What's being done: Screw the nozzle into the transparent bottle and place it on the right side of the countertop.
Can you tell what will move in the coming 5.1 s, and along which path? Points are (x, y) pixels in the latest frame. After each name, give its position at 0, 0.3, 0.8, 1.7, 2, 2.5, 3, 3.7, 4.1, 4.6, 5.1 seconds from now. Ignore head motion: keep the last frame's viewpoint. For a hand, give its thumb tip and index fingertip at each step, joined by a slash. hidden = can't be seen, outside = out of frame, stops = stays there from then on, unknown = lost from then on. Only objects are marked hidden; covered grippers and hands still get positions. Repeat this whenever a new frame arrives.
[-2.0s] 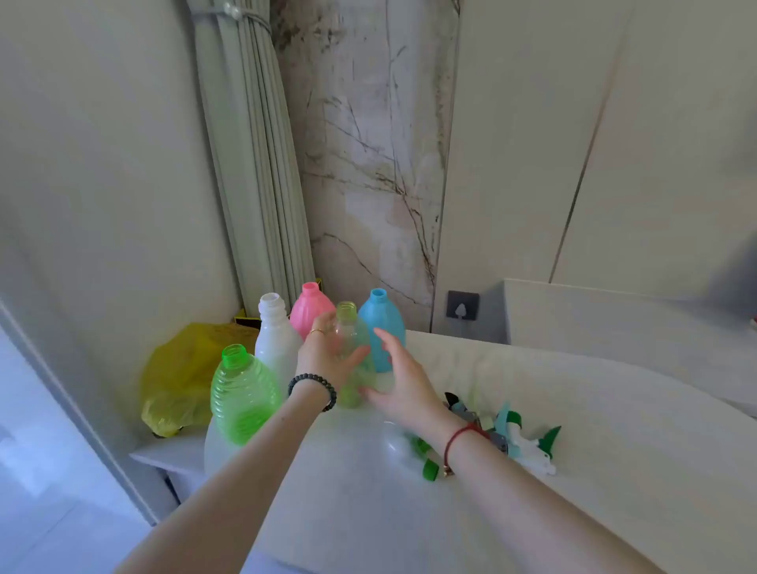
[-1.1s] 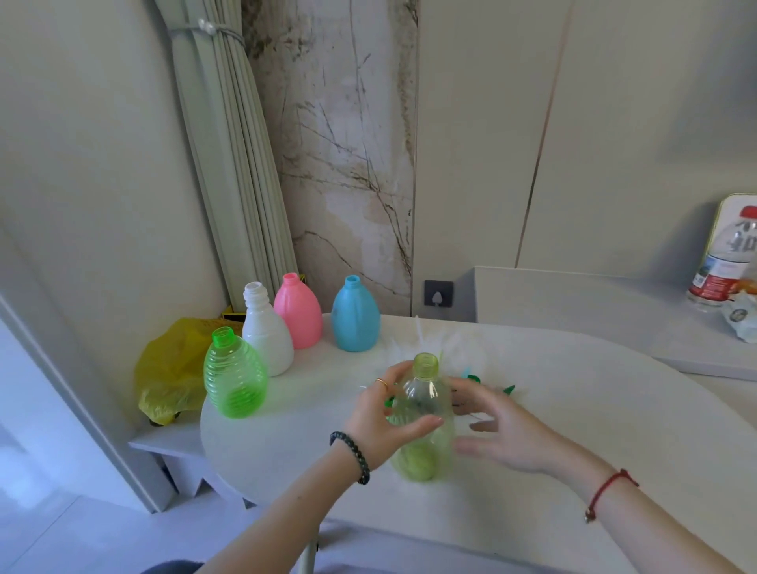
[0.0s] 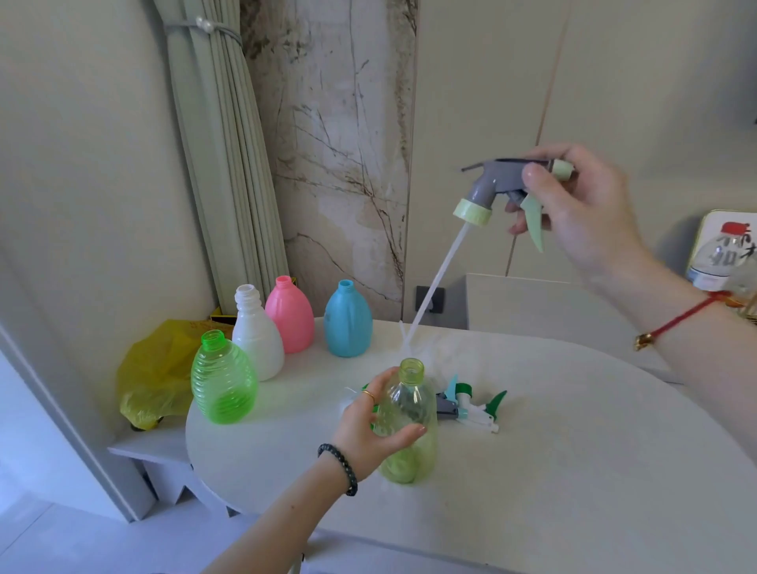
transparent yellow-green bottle: (407, 426) (408, 429) (407, 434) (405, 435) (405, 434) (403, 436) (406, 431) (392, 436) (386, 438) stops
gray and pale green spray nozzle: (506, 180) (521, 156) (427, 325) (411, 343) (410, 345) (419, 347) (417, 350) (391, 343) (380, 341) stops
left hand: (425, 426)/(403, 369) (424, 427)/(404, 371) (425, 426)/(404, 370) (426, 427)/(403, 367) (426, 429)/(401, 366) (399, 331)/(408, 326) (402, 318)/(415, 320) (394, 327)/(411, 323) (383, 324)/(402, 319) (389, 335)/(406, 328) (385, 337)/(405, 327)
right hand: (524, 167)/(525, 161) (541, 136)/(545, 133) (432, 321)/(429, 314) (398, 364)/(386, 333) (408, 357)/(402, 333) (396, 332)/(406, 341) (404, 378)/(400, 356) (374, 370)/(386, 357) (371, 364)/(379, 358) (362, 370)/(380, 354) (362, 374)/(371, 358)

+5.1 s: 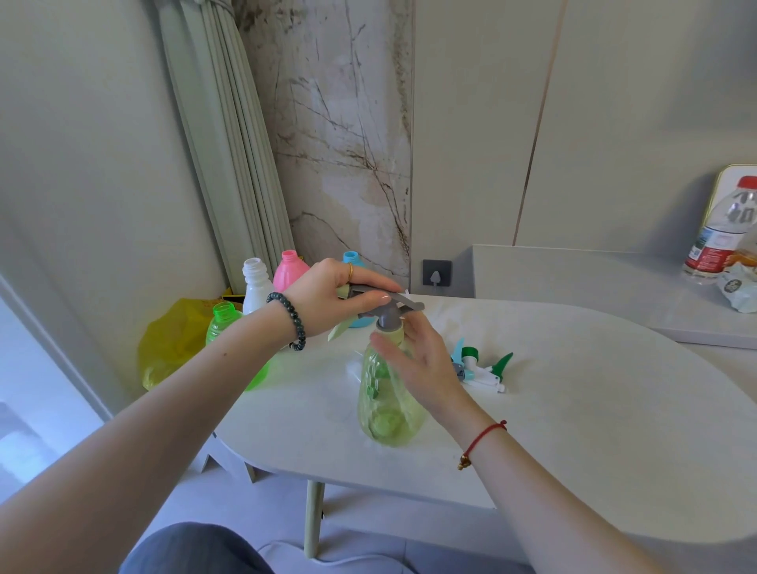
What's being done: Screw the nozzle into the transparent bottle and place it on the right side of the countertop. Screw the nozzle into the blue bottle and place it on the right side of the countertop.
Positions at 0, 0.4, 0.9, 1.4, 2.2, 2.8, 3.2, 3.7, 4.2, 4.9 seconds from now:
transparent yellow-green bottle: (388, 395) (388, 396) (387, 398) (385, 398) (389, 395) (394, 396) (427, 378) (600, 277) (610, 289) (599, 279)
gray and pale green spray nozzle: (381, 303) (382, 304) (384, 306) (381, 303) (383, 300) (384, 302) (416, 288) (607, 188) (628, 226) (628, 221)
left hand: (388, 296)/(407, 285) (386, 298)/(404, 290) (392, 299)/(410, 287) (391, 297)/(407, 287) (372, 309)/(361, 260) (409, 407)/(392, 345) (435, 419)/(407, 360) (586, 295)/(570, 266) (603, 306)/(583, 283) (377, 258)/(348, 240)
right hand: (367, 334)/(376, 319) (370, 335)/(372, 316) (367, 336)/(385, 324) (368, 334)/(382, 324) (369, 339)/(377, 327) (377, 339)/(378, 334) (431, 388)/(437, 331) (578, 314)/(608, 273) (585, 318)/(618, 292) (400, 281)/(415, 239)

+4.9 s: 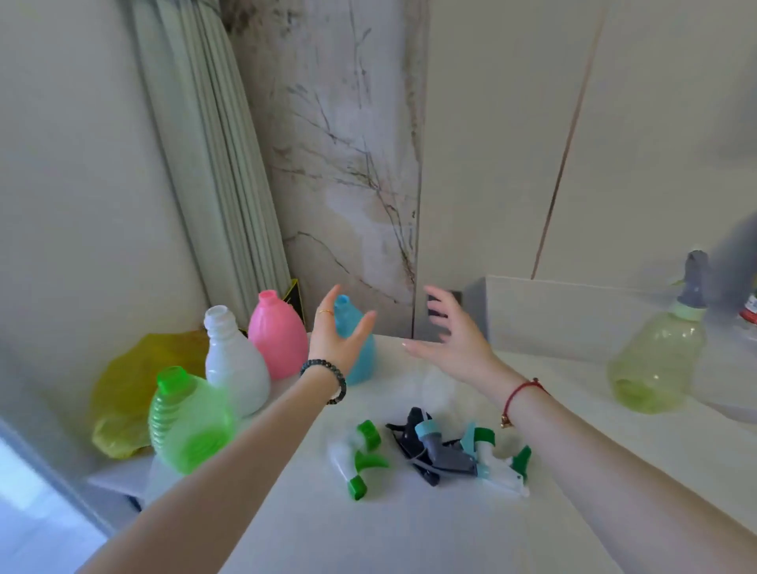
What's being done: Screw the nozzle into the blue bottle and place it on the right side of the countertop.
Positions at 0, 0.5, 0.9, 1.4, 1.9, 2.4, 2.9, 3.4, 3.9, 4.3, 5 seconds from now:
blue bottle: (352, 341) (349, 337) (404, 414) (413, 513) (412, 512) (411, 513) (410, 515) stops
gray and blue spray nozzle: (447, 452) (447, 452) (453, 458) (461, 465) (480, 386) (504, 310) (426, 414) (435, 429) (417, 432) (396, 419) (422, 434)
left hand: (372, 310)/(339, 283) (359, 331)/(332, 305) (422, 433)/(392, 358) (428, 538)/(405, 448) (429, 537)/(406, 448) (428, 541)/(404, 451) (428, 539)/(402, 452) (430, 538)/(402, 452) (429, 539)/(403, 455) (433, 542)/(404, 452) (433, 543)/(404, 452)
right hand: (400, 343)/(420, 288) (349, 355)/(366, 311) (403, 461)/(422, 365) (475, 495)/(429, 433) (467, 391)/(454, 368) (472, 323)/(473, 337) (419, 437)/(400, 431) (391, 386)/(397, 400) (417, 446)/(421, 435) (387, 441)/(427, 434) (390, 418)/(407, 420)

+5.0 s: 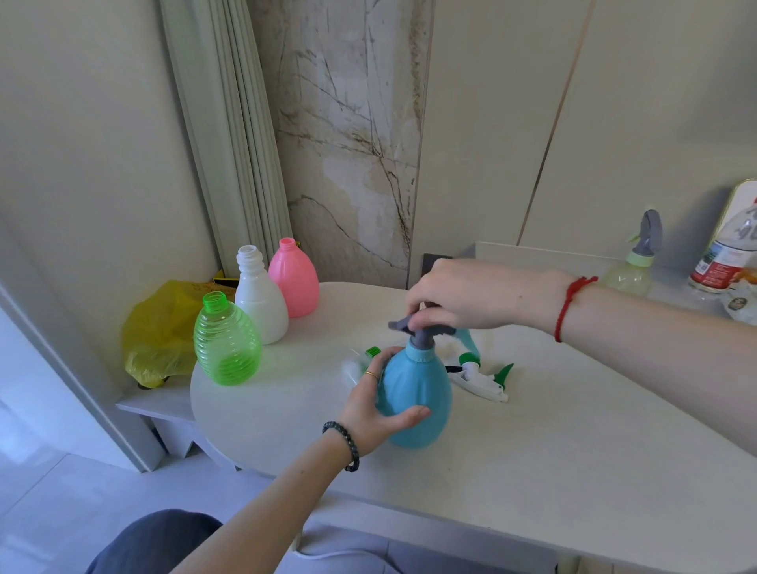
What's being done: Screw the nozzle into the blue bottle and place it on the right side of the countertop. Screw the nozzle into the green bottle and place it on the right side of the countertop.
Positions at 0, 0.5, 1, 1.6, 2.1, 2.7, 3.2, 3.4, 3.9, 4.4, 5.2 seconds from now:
blue bottle: (416, 396) (417, 396) (421, 397) (424, 398) (562, 287) (559, 292) (548, 292) stops
gray and blue spray nozzle: (427, 329) (409, 319) (416, 314) (416, 317) (566, 211) (566, 242) stops
green ribbed bottle: (227, 341) (227, 341) (227, 341) (227, 341) (227, 341) (227, 341) (227, 341) (227, 341) (224, 335) (344, 345) (381, 387)
left hand: (432, 410)/(410, 352) (432, 411)/(411, 351) (435, 412)/(413, 350) (416, 403)/(400, 346) (532, 276)/(524, 252) (553, 305)/(533, 275) (432, 285)/(406, 253) (344, 273)/(321, 238) (244, 333)/(205, 310) (362, 352)/(341, 309) (400, 395)/(378, 349)
right hand: (403, 317)/(415, 323) (412, 335)/(424, 335) (411, 324)/(425, 328) (425, 440)/(435, 352) (529, 316)/(575, 272) (533, 314)/(568, 292) (473, 284)/(503, 247) (375, 279)/(395, 235) (210, 369)/(231, 310) (334, 374)/(348, 305) (436, 389)/(424, 338)

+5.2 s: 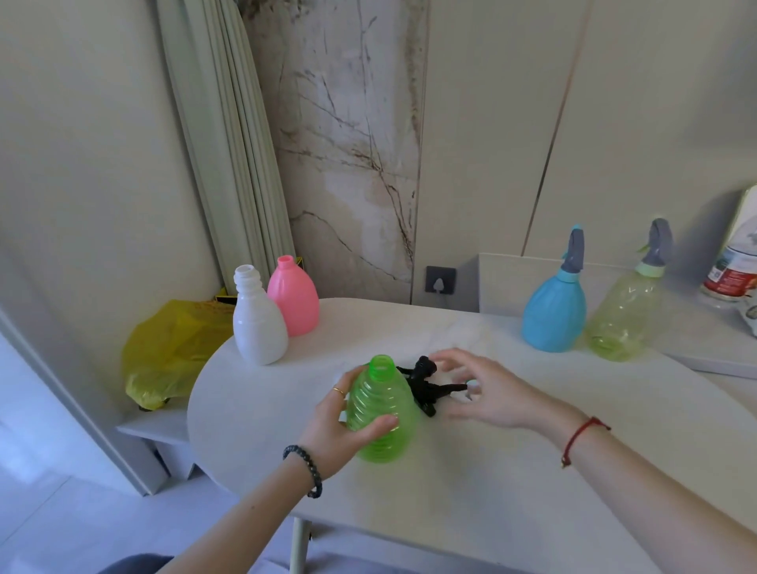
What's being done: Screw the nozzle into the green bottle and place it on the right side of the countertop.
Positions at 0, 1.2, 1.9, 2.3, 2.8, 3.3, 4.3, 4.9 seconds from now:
green ribbed bottle: (381, 411) (406, 396) (409, 399) (410, 400) (410, 399) (409, 402) (411, 402) (425, 411)
white and dark green spray nozzle: (473, 391) (549, 243) (418, 329) (412, 333) (422, 334) (407, 335) (404, 332) (421, 335)
left hand: (401, 419)/(377, 370) (427, 409)/(404, 357) (430, 402)/(404, 358) (431, 402)/(404, 352) (430, 403)/(402, 352) (435, 404)/(407, 353) (435, 405)/(405, 352) (422, 411)/(408, 366)
right hand: (439, 411)/(426, 357) (508, 229)/(505, 230) (422, 350)/(407, 337) (412, 347)/(423, 334) (433, 330)/(397, 316) (396, 355)/(409, 344) (400, 365)/(405, 341) (411, 375)/(423, 347)

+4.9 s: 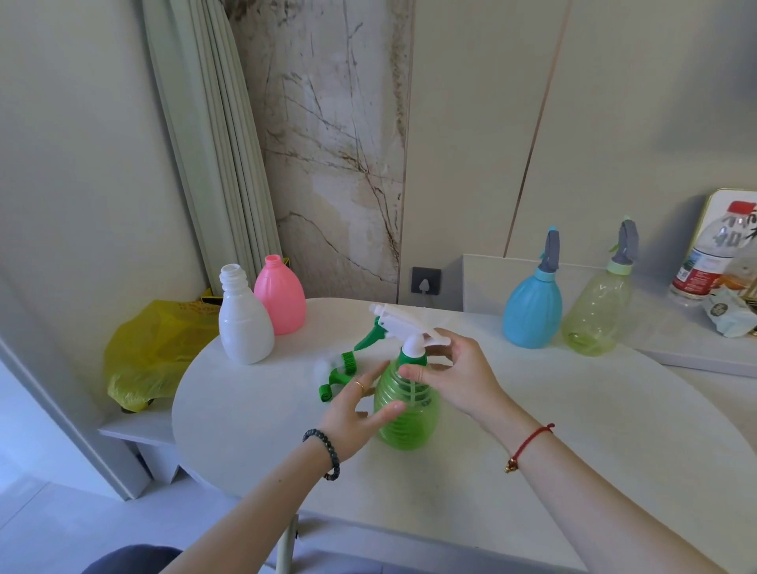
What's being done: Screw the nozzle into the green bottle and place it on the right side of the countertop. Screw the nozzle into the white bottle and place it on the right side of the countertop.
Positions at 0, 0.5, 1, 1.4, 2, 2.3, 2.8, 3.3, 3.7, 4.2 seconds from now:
green ribbed bottle: (407, 404) (417, 399) (473, 290) (472, 307) stops
white and dark green spray nozzle: (403, 330) (418, 328) (482, 225) (482, 254) stops
translucent white and bright green spray nozzle: (331, 375) (331, 375) (331, 375) (331, 375) (331, 375) (331, 375) (331, 375) (329, 378) (365, 217) (433, 118)
white bottle: (245, 318) (245, 318) (245, 318) (245, 318) (245, 318) (245, 318) (244, 315) (253, 344) (308, 365) (382, 369)
left hand: (405, 403)/(391, 361) (424, 415)/(402, 370) (476, 289)/(457, 264) (475, 308)/(460, 285) (331, 285)/(315, 251) (249, 298)/(208, 270) (250, 310)/(238, 290) (257, 335)/(248, 315) (314, 358)/(304, 331) (393, 367)/(379, 335)
right hand: (394, 369)/(406, 341) (414, 436)/(431, 366) (457, 303)/(487, 274) (457, 320)/(484, 293) (346, 290)/(373, 248) (240, 321)/(270, 269) (264, 341)/(255, 296) (349, 371)/(315, 350) (373, 235)/(373, 190) (426, 161)/(447, 110)

